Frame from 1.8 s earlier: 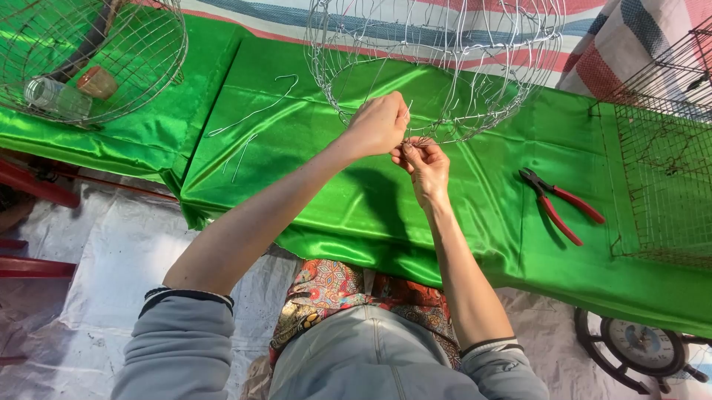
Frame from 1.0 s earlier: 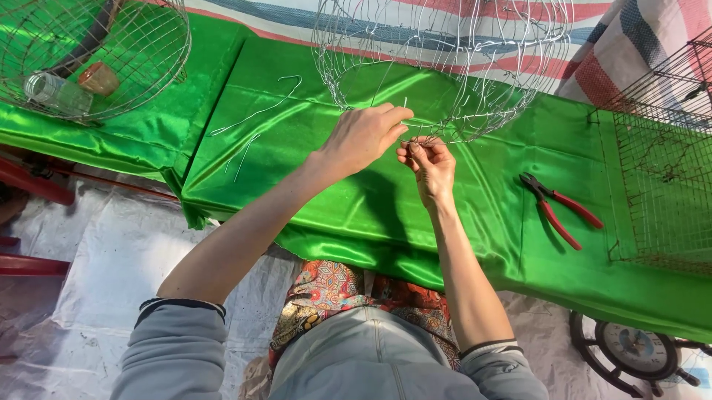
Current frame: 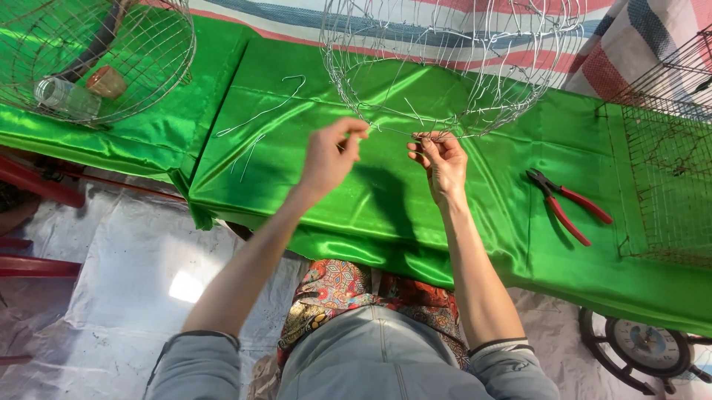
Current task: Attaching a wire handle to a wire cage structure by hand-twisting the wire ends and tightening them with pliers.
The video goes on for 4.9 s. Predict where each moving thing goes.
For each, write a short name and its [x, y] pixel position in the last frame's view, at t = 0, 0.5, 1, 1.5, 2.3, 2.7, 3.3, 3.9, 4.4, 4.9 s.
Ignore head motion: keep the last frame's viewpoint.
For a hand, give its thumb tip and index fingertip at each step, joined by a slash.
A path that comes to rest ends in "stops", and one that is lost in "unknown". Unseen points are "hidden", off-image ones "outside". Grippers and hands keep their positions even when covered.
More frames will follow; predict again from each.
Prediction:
round silver wire cage frame: [451, 60] [445, 56] [443, 55] [443, 58] [442, 63] [442, 65] [444, 49] [443, 45] [433, 44] [438, 47]
left hand: [355, 140]/[369, 129] [421, 141]/[421, 137] [420, 145]/[418, 141] [403, 142]/[405, 140] [406, 149]/[407, 146] [408, 148]/[414, 146] [412, 126]/[418, 122] [406, 123]/[412, 120] [407, 121]/[396, 130] [434, 109]/[420, 107]
right hand: [424, 138]/[425, 133] [421, 140]/[424, 137] [421, 143]/[425, 138] [420, 141]/[423, 136] [419, 149]/[421, 144] [419, 154]/[421, 148] [430, 137]/[431, 132] [442, 129]/[437, 127] [432, 127]/[424, 128] [431, 129]/[422, 129]

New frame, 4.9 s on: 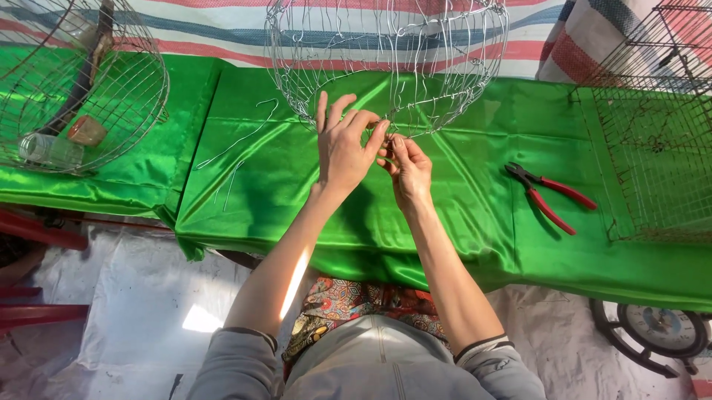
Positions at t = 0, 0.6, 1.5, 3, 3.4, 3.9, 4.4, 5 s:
round silver wire cage frame: [386, 60] [385, 63] [380, 62] [384, 76] [388, 77] stops
left hand: [389, 122]/[377, 121] [361, 128]/[377, 113] [370, 130]/[377, 114] [386, 127]/[393, 120] [389, 134]/[365, 104] [382, 134]/[373, 85] [378, 134]/[376, 85] [391, 143]/[359, 89]
right hand: [395, 138]/[388, 139] [397, 136]/[388, 137] [397, 140]/[386, 140] [399, 163]/[391, 166] stops

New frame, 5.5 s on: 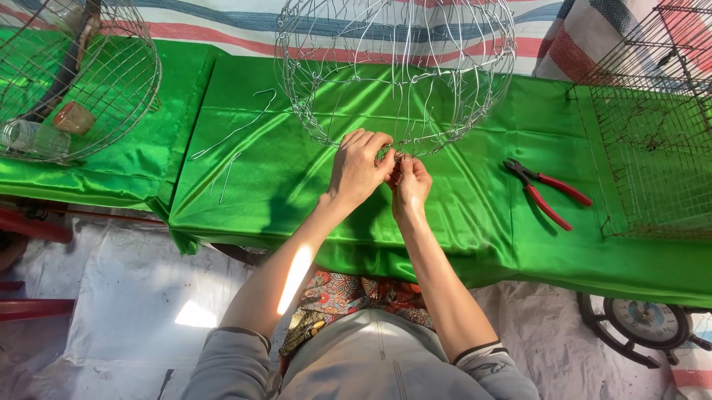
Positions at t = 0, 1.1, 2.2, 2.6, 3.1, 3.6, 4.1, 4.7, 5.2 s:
left hand: [396, 153]/[392, 143] [367, 143]/[366, 144] [370, 147]/[371, 146] [373, 148]/[371, 146] [366, 153]/[362, 151] [356, 150]/[359, 142] [375, 149]/[375, 145] [368, 151]/[367, 150] [371, 146]/[368, 130]
right hand: [406, 154]/[398, 159] [413, 148]/[402, 147] [409, 151]/[398, 149] [413, 151]/[402, 150] [415, 151]/[405, 151] [419, 148]/[409, 148] [422, 145]/[411, 146] stops

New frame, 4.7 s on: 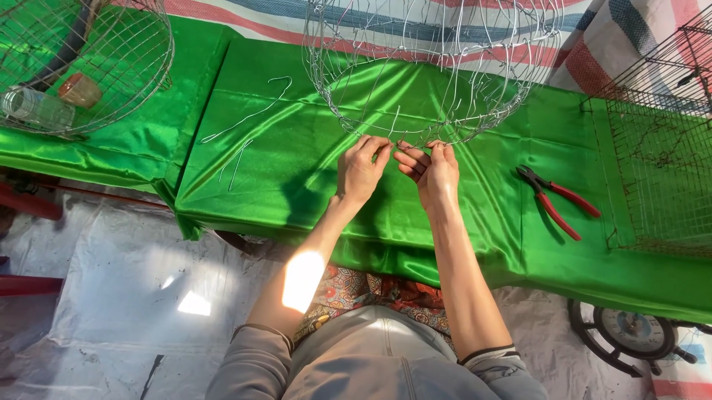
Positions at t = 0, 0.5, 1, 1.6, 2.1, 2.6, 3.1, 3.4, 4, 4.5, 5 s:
round silver wire cage frame: [432, 62] [433, 60] [436, 54] [439, 60] [439, 53] [438, 49] [437, 49] [437, 48] [433, 42] [434, 48] [431, 53]
left hand: [389, 147]/[388, 145] [393, 142]/[390, 126] [396, 139]/[400, 139] [401, 141]/[399, 140] [403, 140]/[399, 141] [401, 140]/[396, 145] [400, 141]/[397, 144] [400, 142]/[396, 145] [393, 141]/[388, 144] [392, 145]/[395, 143] [389, 149]/[391, 148]
right hand: [441, 145]/[430, 145] [443, 144]/[434, 144] [441, 141]/[437, 136] [422, 116]/[406, 110] [407, 114]/[415, 118] [413, 112]/[401, 101] [409, 109]/[416, 114] [411, 112]/[420, 116] [403, 114]/[412, 124] [394, 142]/[404, 113] [392, 139]/[397, 128]

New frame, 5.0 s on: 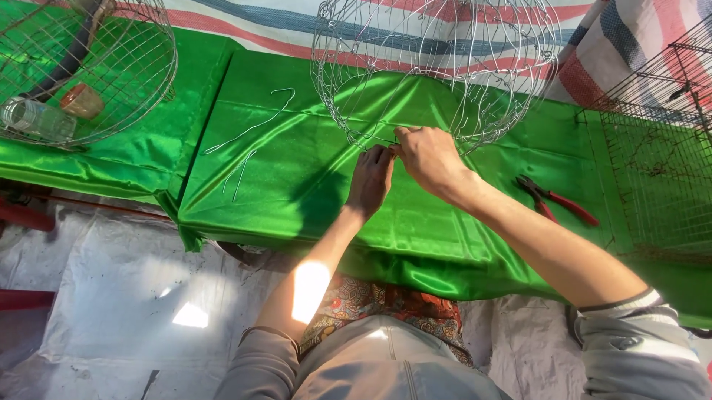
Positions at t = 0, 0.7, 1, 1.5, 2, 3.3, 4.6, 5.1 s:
round silver wire cage frame: [434, 68] [435, 69] [434, 70] [435, 72] [431, 73] [435, 64] [443, 49] [443, 51]
left hand: [392, 159]/[394, 159] [391, 162]/[393, 161] [391, 161]/[391, 163] [391, 164]/[392, 162] [387, 165]/[389, 163] [391, 151]/[396, 135] [415, 136]/[415, 125] [423, 136]/[426, 132]
right hand: [396, 150]/[401, 139] [395, 155]/[396, 152] [389, 153]/[391, 150] [387, 155]/[394, 157] [382, 156]/[386, 158] [445, 145]/[432, 142] [459, 122]/[447, 121] [455, 126]/[443, 126]

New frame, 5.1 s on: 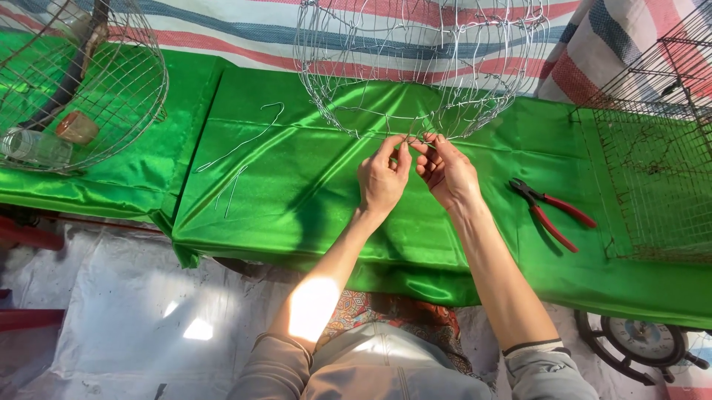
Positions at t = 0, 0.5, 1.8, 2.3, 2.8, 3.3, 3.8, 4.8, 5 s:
round silver wire cage frame: [421, 61] [417, 63] [415, 63] [412, 64] [414, 67] stops
red-handled pliers: [544, 208] [544, 208] [544, 208] [544, 208] [545, 206] [549, 203] [487, 134] [443, 137] [442, 137]
left hand: [405, 147]/[408, 142] [396, 155]/[392, 143] [390, 145]/[394, 141] [392, 148]/[395, 144] [390, 150]/[395, 146] [389, 149]/[394, 144] [388, 150]/[393, 148] stops
right hand: [439, 135]/[427, 135] [435, 138]/[422, 137] [437, 154]/[429, 147] [546, 220]/[560, 202] [539, 228]/[557, 195] [555, 209]/[552, 218] [521, 159]/[479, 116] [473, 168]/[448, 123] [470, 160]/[449, 126]

